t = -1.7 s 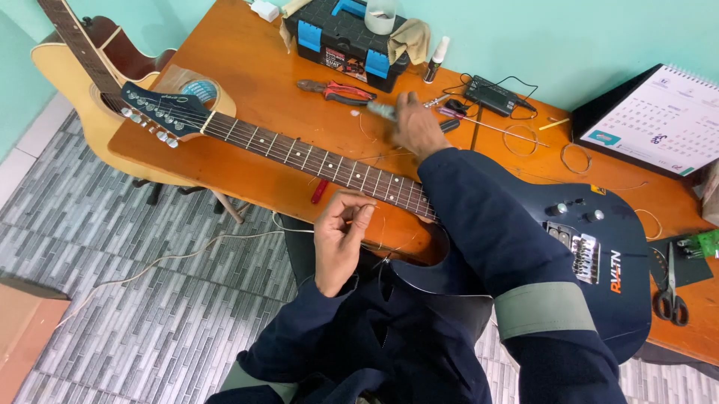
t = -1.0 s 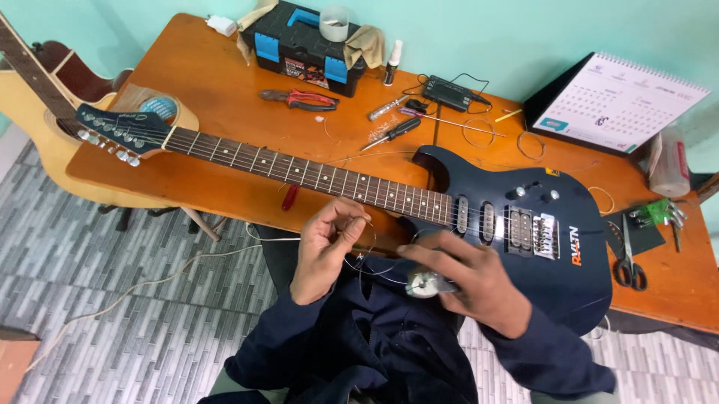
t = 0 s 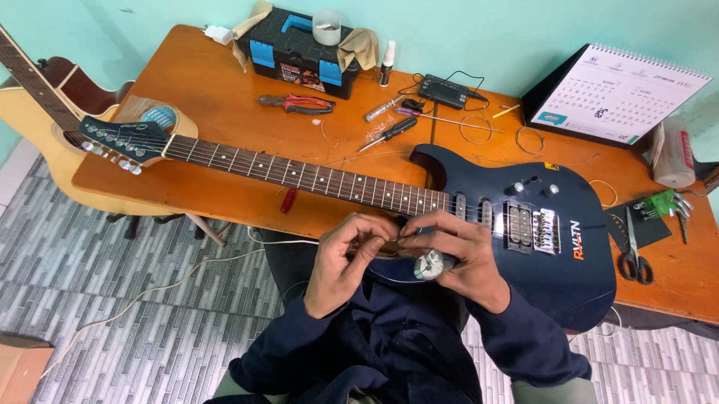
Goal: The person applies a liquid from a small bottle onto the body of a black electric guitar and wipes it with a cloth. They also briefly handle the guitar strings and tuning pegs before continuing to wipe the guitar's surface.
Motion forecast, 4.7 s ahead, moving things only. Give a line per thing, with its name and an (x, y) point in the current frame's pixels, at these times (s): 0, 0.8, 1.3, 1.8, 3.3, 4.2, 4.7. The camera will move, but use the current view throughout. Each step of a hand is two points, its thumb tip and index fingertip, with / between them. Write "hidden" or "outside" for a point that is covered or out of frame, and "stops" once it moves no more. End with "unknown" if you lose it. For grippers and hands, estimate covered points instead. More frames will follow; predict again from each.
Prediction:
metal pliers with pale teal handles: (430, 265) (414, 276) (414, 244) (429, 255) (439, 251) (462, 253) (442, 254)
thin loose guitar string: (393, 241) (393, 238) (366, 220) (307, 191) (404, 241) stops
left hand: (386, 235)/(393, 240) (387, 238)/(388, 241) (336, 203)/(338, 210) (148, 125)/(168, 130) (399, 238)/(397, 243) stops
right hand: (403, 242)/(398, 248) (407, 248)/(399, 246) (386, 241)/(388, 217) (396, 253)/(397, 239) (410, 237)/(405, 234) (427, 248)/(435, 215) (413, 243)/(407, 243)

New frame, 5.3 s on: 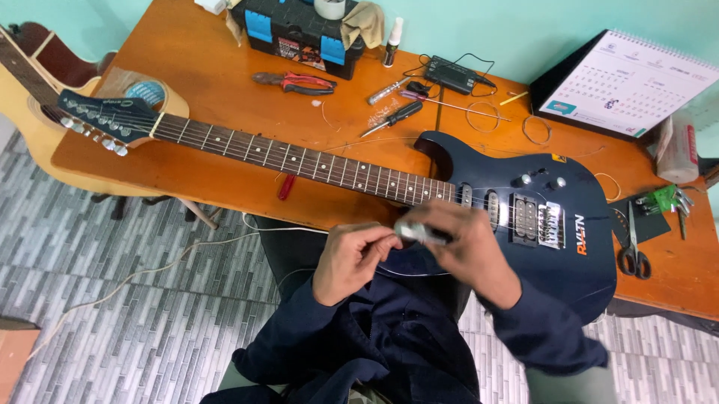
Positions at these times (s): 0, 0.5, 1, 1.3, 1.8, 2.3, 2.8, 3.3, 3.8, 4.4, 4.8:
metal pliers with pale teal handles: (418, 232) (362, 103) (353, 106) (332, 104) (356, 111) stops
thin loose guitar string: (401, 242) (355, 227) (353, 228) (352, 226) (359, 230) (404, 240) (413, 251) (415, 248) (402, 240) stops
left hand: (397, 235)/(400, 250) (348, 221)/(352, 241) (344, 219)/(350, 239) (343, 219)/(350, 234) (344, 219)/(353, 233) (386, 241)/(392, 258) (404, 253)/(405, 274) (401, 251)/(404, 270) (394, 231)/(397, 237) (390, 228)/(390, 234) (404, 242)/(404, 245)
right hand: (409, 233)/(400, 229) (365, 108)/(366, 100) (357, 101)/(359, 98) (334, 107)/(346, 104) (352, 105)/(354, 97) (417, 248)/(413, 206) (425, 256)/(412, 230) (420, 257)/(414, 227) (409, 259)/(418, 202) (423, 241)/(417, 242) (409, 251)/(406, 233)

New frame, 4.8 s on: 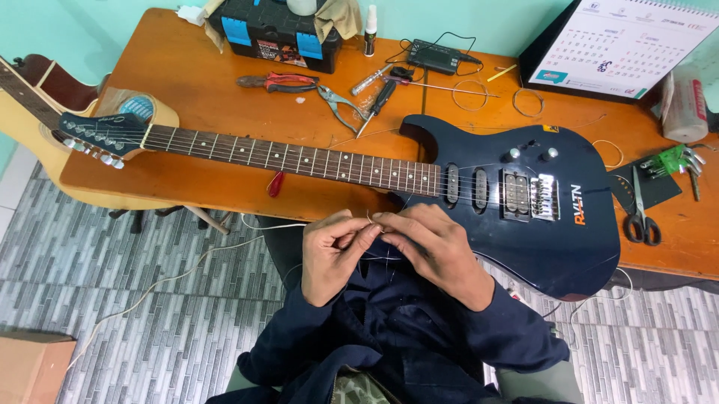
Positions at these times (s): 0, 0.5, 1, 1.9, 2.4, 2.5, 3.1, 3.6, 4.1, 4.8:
thin loose guitar string: (379, 228) (381, 230) (389, 230) (275, 169) (108, 102) (76, 110) (118, 105) (132, 105) (55, 107) (77, 103)
left hand: (379, 226)/(380, 229) (352, 215)/(381, 226) (388, 236)/(385, 227) (82, 112)/(93, 101) (92, 106)/(116, 117) (74, 114)/(114, 129) (141, 100)/(145, 102) (160, 102)/(151, 103) (78, 107)/(88, 97) (74, 106)/(85, 96)
right hand: (383, 234)/(377, 217) (390, 234)/(379, 208) (392, 235)/(381, 206) (409, 233)/(404, 210) (384, 242)/(377, 229) (333, 202)/(329, 197) (75, 103)/(84, 103) (97, 112)/(103, 112) (21, 108)/(28, 105) (68, 102)/(72, 103)

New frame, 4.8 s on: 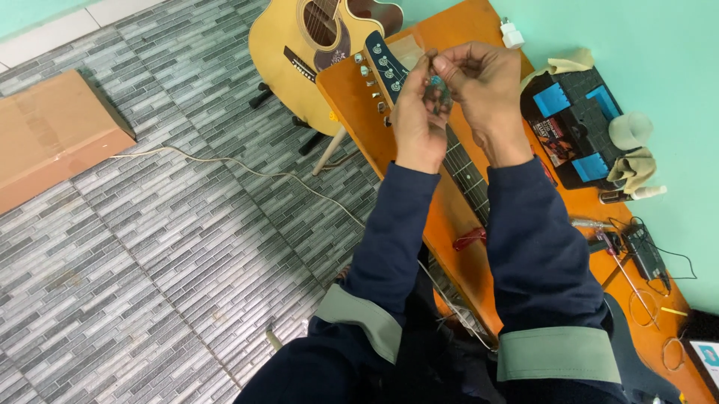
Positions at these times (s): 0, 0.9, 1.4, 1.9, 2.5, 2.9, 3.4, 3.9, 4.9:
thin loose guitar string: (431, 62) (411, 74) (421, 81) (424, 80) (421, 78) (425, 77) (423, 76) (421, 81) (457, 207)
left hand: (425, 61)/(430, 54) (414, 63)/(415, 59) (420, 79)/(423, 75) (421, 79)/(421, 79) (414, 66)/(416, 63) (412, 64)/(415, 58) (410, 64)/(415, 59) (416, 65)/(421, 58) (418, 164)/(417, 185)
right hand: (433, 59)/(435, 64) (415, 93)/(418, 85) (426, 92)/(430, 80) (426, 94)/(431, 83) (434, 86)/(436, 87) (447, 88)/(436, 87) (439, 95)/(435, 80) (429, 98)/(425, 95) (440, 233)/(440, 220)

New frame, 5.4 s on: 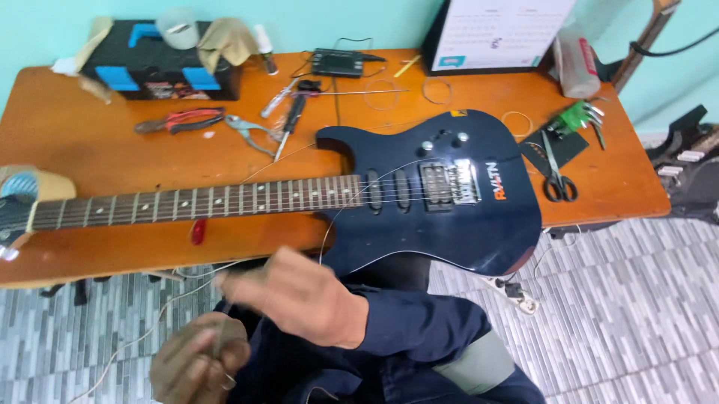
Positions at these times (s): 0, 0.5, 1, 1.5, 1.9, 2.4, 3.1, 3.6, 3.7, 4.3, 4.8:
thin loose guitar string: (329, 230) (362, 223) (360, 235) (351, 248) (332, 269) (341, 302) (326, 289) (343, 286) (328, 291) (303, 145) (342, 124)
left hand: (225, 355)/(203, 348) (149, 262)/(151, 274) (176, 112)/(167, 98) (286, 343)/(342, 301) (356, 385)/(365, 379) (385, 389)/(400, 376) (364, 351)/(385, 344) (307, 296)/(330, 294) (242, 293)/(265, 288) (100, 90)/(110, 79) (177, 109)/(177, 107)
right hand: (236, 305)/(218, 282) (305, 274)/(303, 263) (308, 309)/(307, 305) (318, 356)/(298, 356) (343, 369)/(339, 361) (396, 398)/(394, 392) (359, 324)/(363, 314) (364, 321)/(356, 269) (379, 306)/(374, 285) (453, 254)/(454, 234) (468, 176)/(462, 167)

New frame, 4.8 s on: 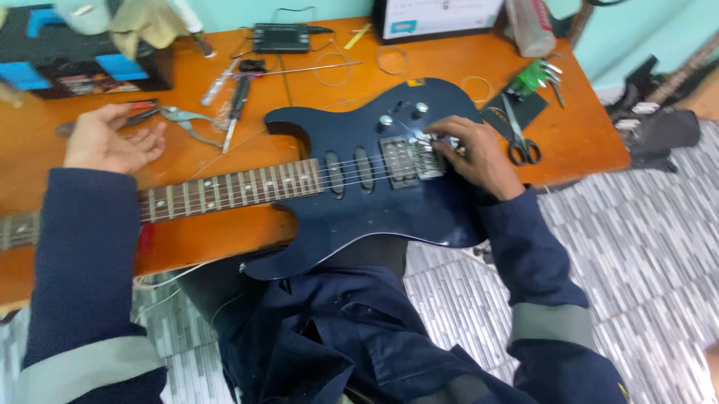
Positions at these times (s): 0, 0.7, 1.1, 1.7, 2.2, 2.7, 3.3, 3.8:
thin loose guitar string: (303, 107) (274, 121) (316, 113) (358, 124) (245, 144) (238, 148) (256, 138) (256, 141)
left hand: (130, 110)/(131, 108) (118, 150)/(122, 139) (217, 150)/(226, 134) (290, 114)/(264, 64) (110, 159)/(83, 127) (37, 176)/(23, 178) (61, 159)/(45, 169) (60, 149)/(52, 160)
right hand: (433, 144)/(426, 136) (436, 125)/(421, 118) (416, 138)/(415, 135) (404, 148)/(405, 144) (386, 162)/(385, 157) (396, 157)/(393, 143) (433, 158)/(429, 149) (436, 160)/(433, 150)

